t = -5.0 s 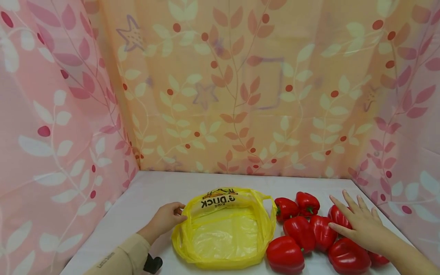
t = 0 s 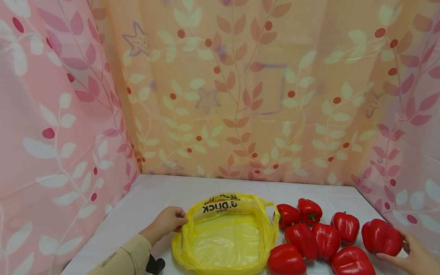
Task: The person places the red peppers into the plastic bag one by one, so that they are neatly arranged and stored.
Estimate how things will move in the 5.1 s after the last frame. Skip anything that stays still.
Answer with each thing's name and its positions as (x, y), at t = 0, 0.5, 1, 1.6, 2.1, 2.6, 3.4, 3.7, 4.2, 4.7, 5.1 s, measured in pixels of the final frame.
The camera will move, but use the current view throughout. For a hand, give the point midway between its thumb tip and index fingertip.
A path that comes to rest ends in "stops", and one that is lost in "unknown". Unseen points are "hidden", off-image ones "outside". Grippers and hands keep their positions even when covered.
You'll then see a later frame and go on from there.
red bell pepper: hidden (366, 221) (338, 208) (303, 197) (279, 192) (256, 191) (230, 195) (224, 199) (215, 207) (211, 214) (209, 217)

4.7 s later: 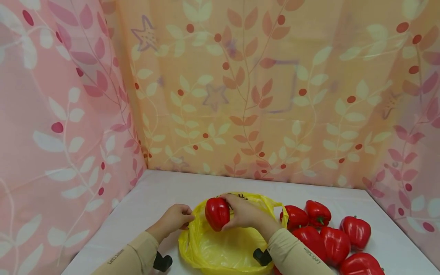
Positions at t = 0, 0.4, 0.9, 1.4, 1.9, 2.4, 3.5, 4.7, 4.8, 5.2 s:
red bell pepper: (217, 213) (215, 217) (212, 219) stops
right hand: (219, 214) (216, 218) (213, 220) (211, 219) (211, 218) (212, 217) (220, 213) (258, 197) (262, 196) (280, 195)

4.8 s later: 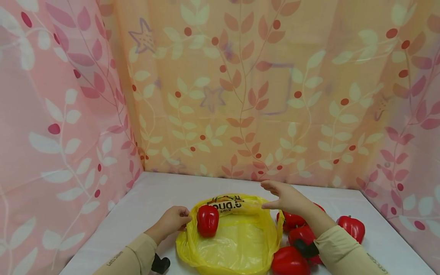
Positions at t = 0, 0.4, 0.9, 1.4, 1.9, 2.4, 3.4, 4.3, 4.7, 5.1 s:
right hand: (260, 196) (276, 195) (299, 196) (321, 203) (342, 209) (354, 217) (356, 230) stops

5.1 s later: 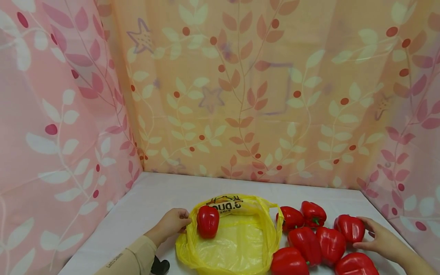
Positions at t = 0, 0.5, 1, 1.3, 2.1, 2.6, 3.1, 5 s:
red bell pepper: (349, 229) (352, 222) (351, 217) (348, 211) (324, 198) (302, 192) (280, 190) (230, 207)
right hand: (357, 233) (361, 225) (360, 219) (357, 214) (331, 198) (310, 191) (286, 191) (232, 206)

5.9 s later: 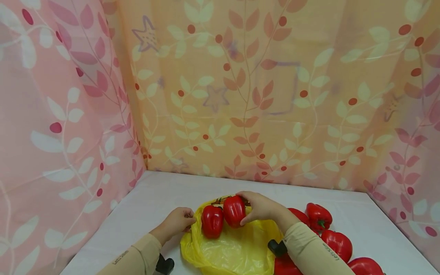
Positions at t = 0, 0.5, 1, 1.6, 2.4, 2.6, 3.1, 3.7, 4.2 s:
red bell pepper: (234, 211) (233, 215) (232, 219) (233, 216) (234, 219) stops
right hand: (237, 210) (235, 214) (235, 216) (236, 214) (236, 215) (235, 213) (240, 209) (266, 202) (284, 211)

